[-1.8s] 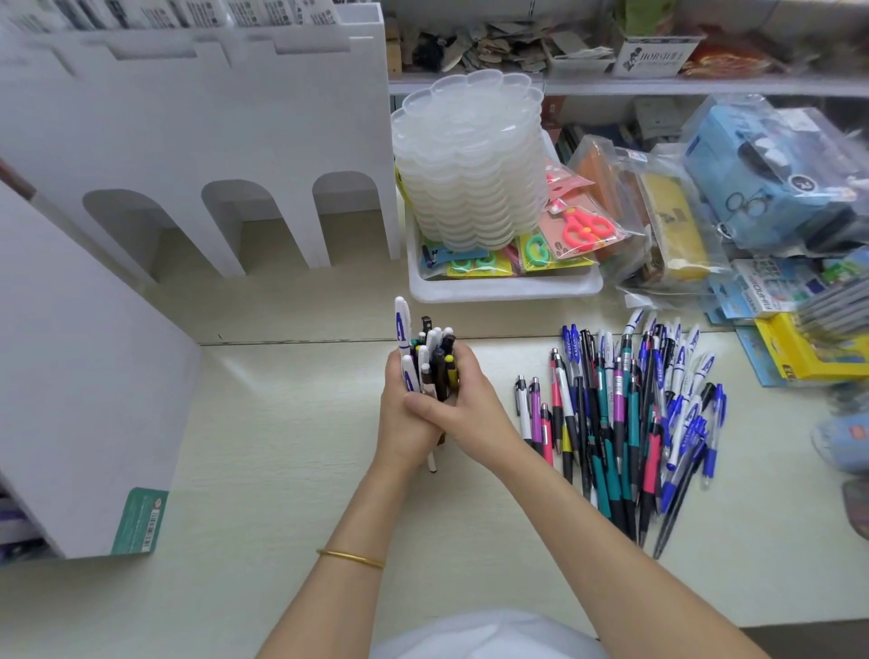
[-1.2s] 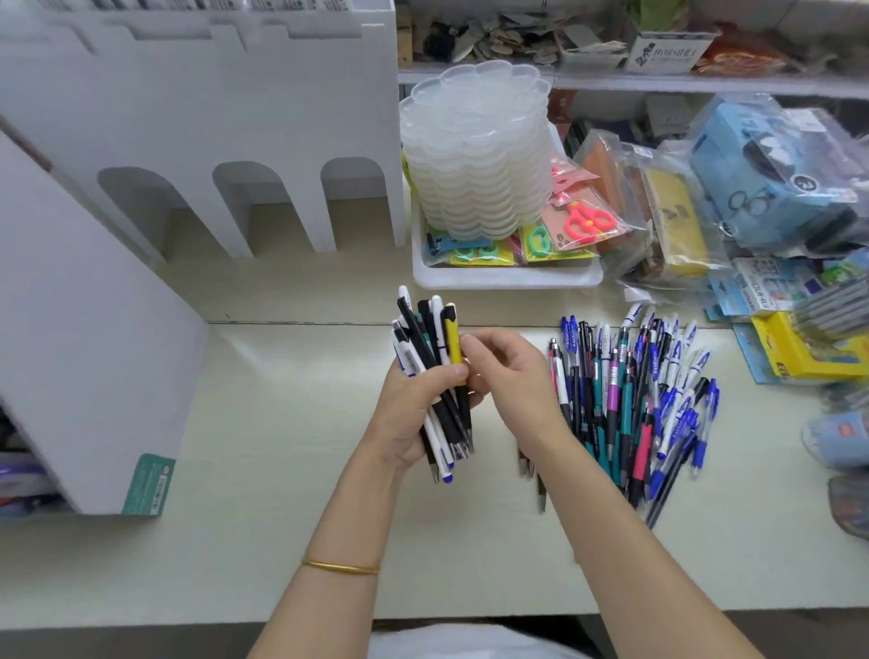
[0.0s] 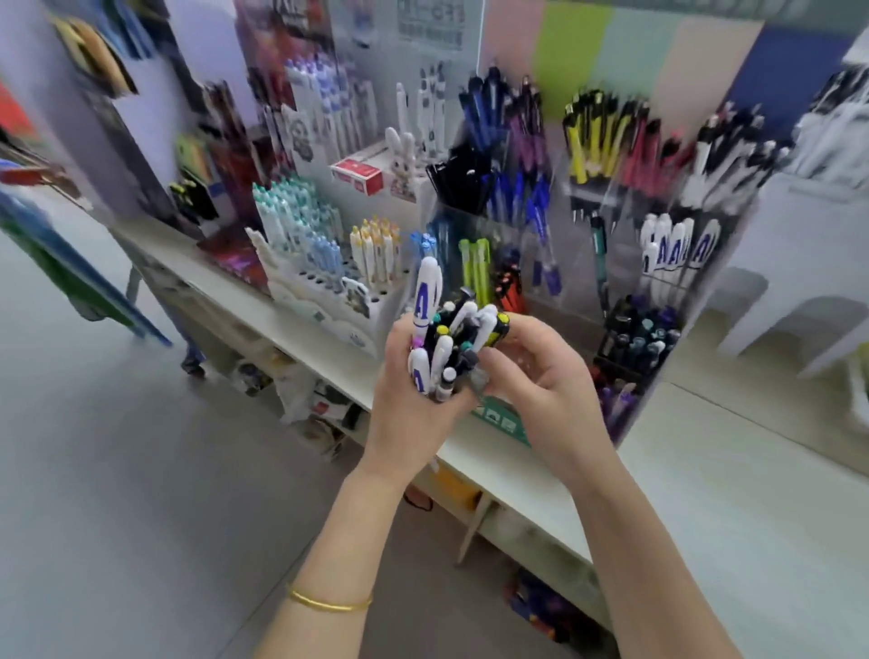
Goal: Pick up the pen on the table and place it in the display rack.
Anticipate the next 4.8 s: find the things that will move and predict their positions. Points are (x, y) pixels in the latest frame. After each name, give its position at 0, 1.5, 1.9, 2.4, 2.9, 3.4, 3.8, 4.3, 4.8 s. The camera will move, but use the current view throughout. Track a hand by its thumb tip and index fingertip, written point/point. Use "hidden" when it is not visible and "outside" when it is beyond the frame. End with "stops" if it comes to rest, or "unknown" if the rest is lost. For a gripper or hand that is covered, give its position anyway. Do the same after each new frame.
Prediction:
bunch of assorted pens: (448, 342) (495, 282) (493, 289) (476, 295) (494, 303) (485, 301) (487, 307) (481, 295) (475, 307)
pair of white pens with blue clips: hidden (551, 250) (596, 242) (555, 298) hidden hidden hidden hidden (536, 270)
white pen with blue clip: (426, 299) (530, 234) (527, 240) (503, 239) (520, 245) (592, 204) (568, 314) (562, 312) (621, 233)
white pen with blue clip: hidden hidden hidden hidden hidden hidden hidden (541, 258) (597, 231)
left hand: (487, 375)/(443, 321) (503, 309)/(527, 295) (501, 317)/(515, 308) (488, 318)/(500, 306) (497, 328)/(514, 319) (495, 327)/(511, 324) (495, 330)/(510, 336) (495, 322)/(518, 314) (488, 328)/(506, 324)
right hand: (481, 350)/(467, 317) (572, 235)/(575, 233) (643, 217)/(648, 209) (569, 290)/(575, 283) (538, 206)/(529, 227) (656, 156)/(629, 164) (547, 259)/(535, 256) (546, 260)/(536, 258) (676, 182)/(664, 191)

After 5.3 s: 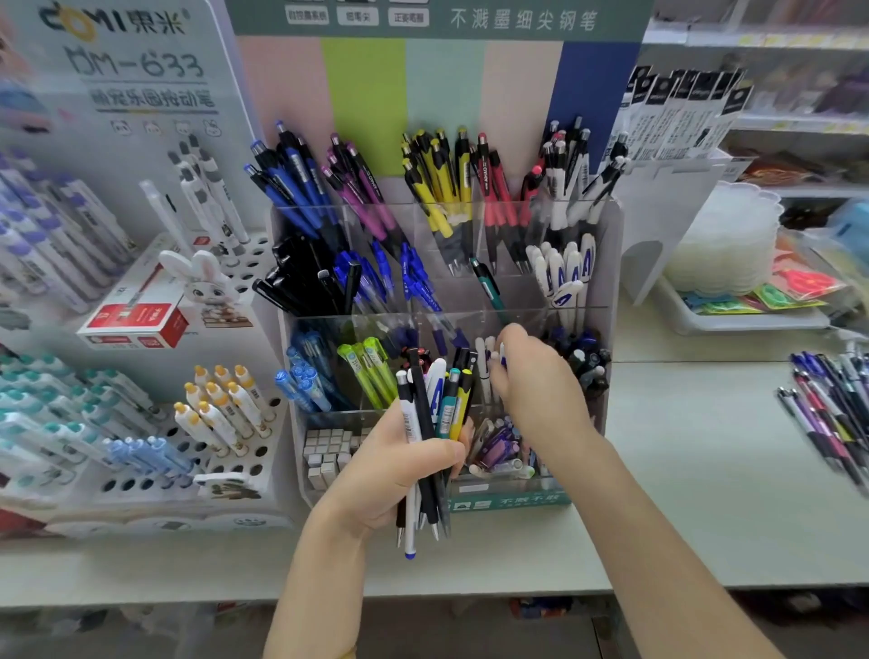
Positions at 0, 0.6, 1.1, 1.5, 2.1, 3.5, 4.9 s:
bunch of assorted pens: (428, 428) (430, 381) (411, 410) (407, 422) (384, 400) (270, 376) (214, 358)
few black pens: hidden hidden (440, 342) (454, 339) (484, 310) (373, 228) (338, 288)
white pen with blue clip: hidden hidden hidden hidden hidden (259, 323) (205, 301)
left hand: (469, 456)/(464, 435) (458, 408)/(442, 344) (462, 432)/(465, 419) (456, 446)/(467, 429) (412, 419)/(406, 389) (310, 349)/(285, 344) (262, 330)/(244, 319)
right hand: (491, 347)/(504, 349) (466, 363)/(463, 342) (448, 338)/(419, 324) (460, 289)/(448, 294) (446, 281)/(456, 294) (364, 188)/(366, 205) (315, 295)/(334, 286)

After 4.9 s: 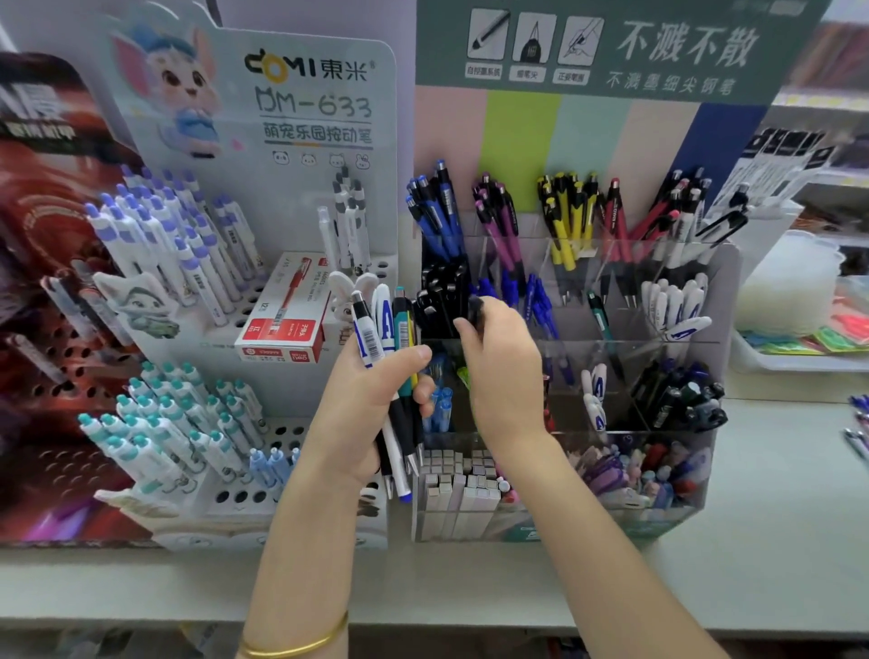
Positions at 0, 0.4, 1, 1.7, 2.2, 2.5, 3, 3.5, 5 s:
bunch of assorted pens: (388, 374) (379, 380) (406, 393) (533, 387) (547, 400) (571, 374) (598, 383) (581, 377) (572, 380)
few black pens: (475, 312) (451, 291) (442, 286) (444, 297) stops
white pen with blue clip: hidden hidden hidden (548, 374) (642, 335) (647, 417) (650, 372) (686, 361) (637, 402)
white pen with blue clip: (384, 319) (373, 328) (406, 351) (510, 388) (522, 397) (567, 383) (619, 354) (676, 358) (626, 407)
teal and black pen: hidden hidden hidden hidden hidden hidden hidden (596, 377) (646, 352)
left hand: (437, 349)/(414, 338) (425, 356)/(409, 343) (465, 400)/(468, 369) (568, 412)/(566, 376) (576, 419)/(566, 383) (577, 394)/(574, 348) (604, 406)/(606, 366) (607, 398)/(591, 354) (599, 398)/(592, 362)
right hand: (458, 318)/(471, 311) (416, 302)/(476, 284) (427, 297)/(462, 265) (552, 375)/(539, 348) (719, 257)/(717, 264) (596, 372)/(594, 346) (646, 309)/(650, 314) (685, 322)/(700, 343) (677, 301)/(668, 318)

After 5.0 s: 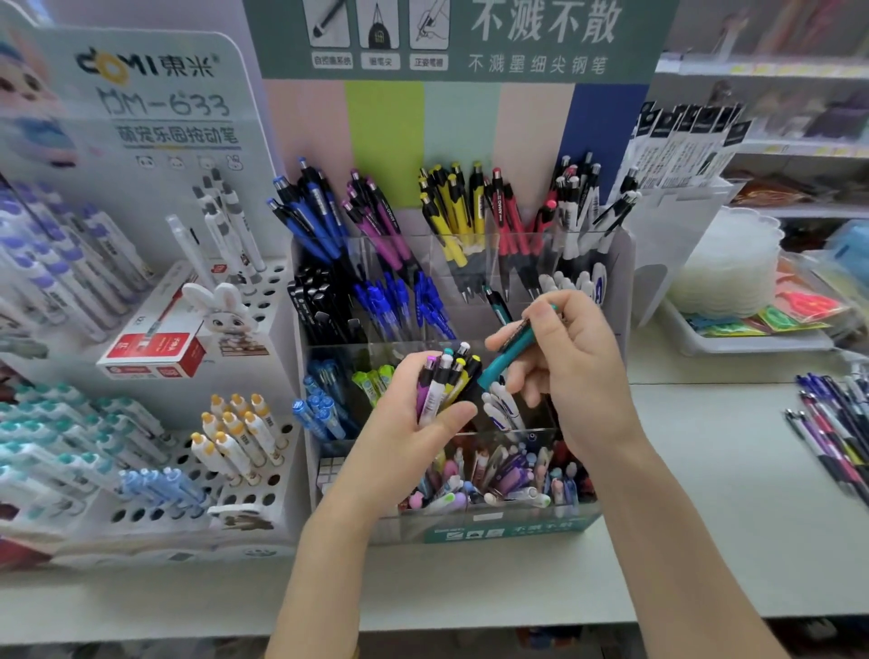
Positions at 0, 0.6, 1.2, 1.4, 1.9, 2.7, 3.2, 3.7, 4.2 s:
bunch of assorted pens: (443, 385) (451, 402) (461, 401) (453, 388) (440, 379) (431, 347) (411, 329) (402, 324) (404, 322)
teal and black pen: (509, 353) (524, 420) (524, 366) (566, 289) (501, 301) (506, 312) (510, 321) stops
teal and black pen: hidden hidden (504, 344) (552, 278) (494, 299) (499, 308) (503, 316) stops
yellow and black pens: (463, 376) (468, 385) (472, 394) (466, 383) (453, 372) (469, 337) (492, 174) (469, 177) (452, 194)
white and black click pens: hidden hidden hidden hidden hidden (423, 347) (408, 308) stops
purple and black pen: (425, 386) (441, 392) (446, 398) (436, 389) (417, 389) hidden hidden (399, 301) (395, 350)
left hand: (472, 402)/(461, 365) (467, 412)/(464, 355) (477, 412)/(486, 378) (476, 404)/(476, 375) (471, 399)/(471, 362) (467, 359)/(462, 337) (447, 317)/(440, 302) (450, 304)/(441, 288) (426, 330)/(438, 292)
right hand: (539, 299)/(529, 317) (465, 378)/(458, 373) (534, 294)/(534, 314) (567, 238)/(574, 247) (497, 304)/(517, 290) (464, 332)/(466, 326) (501, 126)/(508, 123) (460, 141)/(486, 137) (454, 215)/(471, 192)

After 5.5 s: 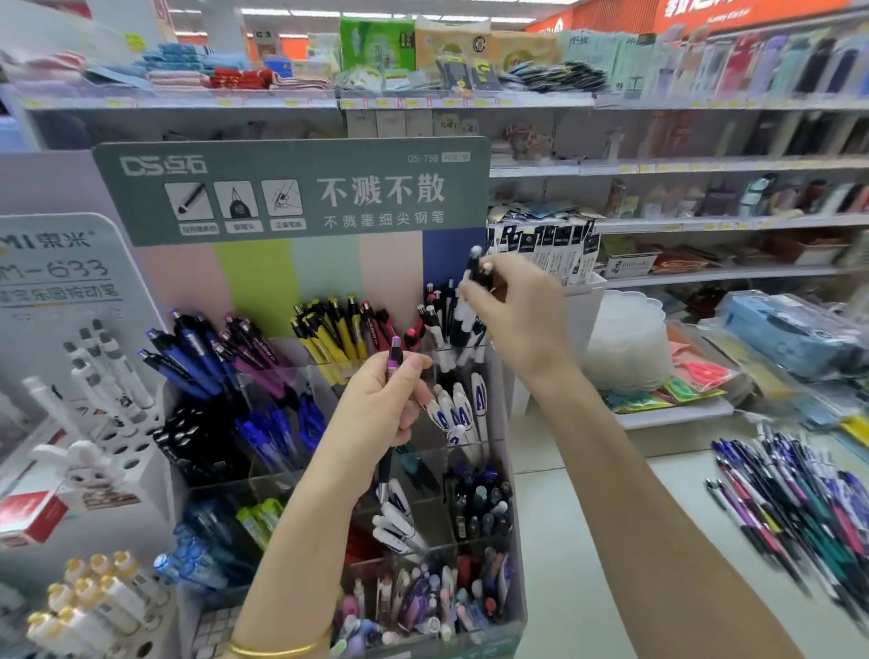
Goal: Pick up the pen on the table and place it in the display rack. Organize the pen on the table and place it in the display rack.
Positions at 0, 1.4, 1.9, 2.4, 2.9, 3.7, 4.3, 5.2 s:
white and black click pens: (470, 296) (437, 323) (437, 323) hidden hidden hidden hidden hidden
purple and black pen: (390, 408) (248, 344) (257, 349) hidden hidden hidden hidden hidden
bunch of mostly black and blue pens: (754, 510) (754, 510) (754, 510) (754, 510) (754, 510) (755, 510) (755, 501) (735, 493)
left hand: (413, 354)/(428, 366) (252, 406)/(253, 377) (385, 432)/(390, 409) (828, 595)/(815, 579) (828, 548)/(738, 502) (791, 525)/(723, 470) (778, 490)/(713, 463) (754, 487)/(698, 461)
right hand: (464, 277)/(470, 284) (238, 325)/(267, 314) (403, 376)/(406, 369) outside outside (815, 447)/(803, 442) (787, 436)/(777, 434) (792, 438)/(790, 435)

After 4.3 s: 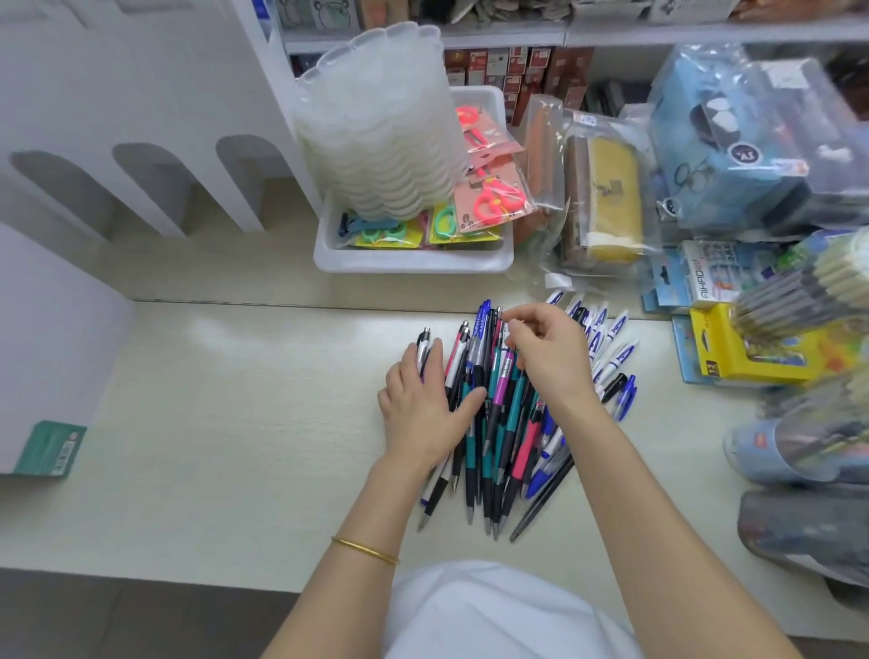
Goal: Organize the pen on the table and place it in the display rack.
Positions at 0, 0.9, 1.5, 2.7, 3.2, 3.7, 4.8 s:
bunch of mostly black and blue pens: (455, 387) (453, 371) (454, 369) (434, 243) (457, 244) (464, 249) (379, 287)
left hand: (479, 383)/(430, 333) (473, 371)/(424, 326) (453, 378)/(435, 356) (468, 251)/(435, 210) (486, 276)/(447, 190) (489, 285)/(462, 230) (431, 300)/(404, 274)
right hand: (517, 319)/(501, 314) (525, 324)/(511, 320) (519, 328)/(506, 322) (475, 323)/(441, 338) (459, 290)/(439, 295) (461, 295)/(438, 290) (470, 321)/(453, 325)

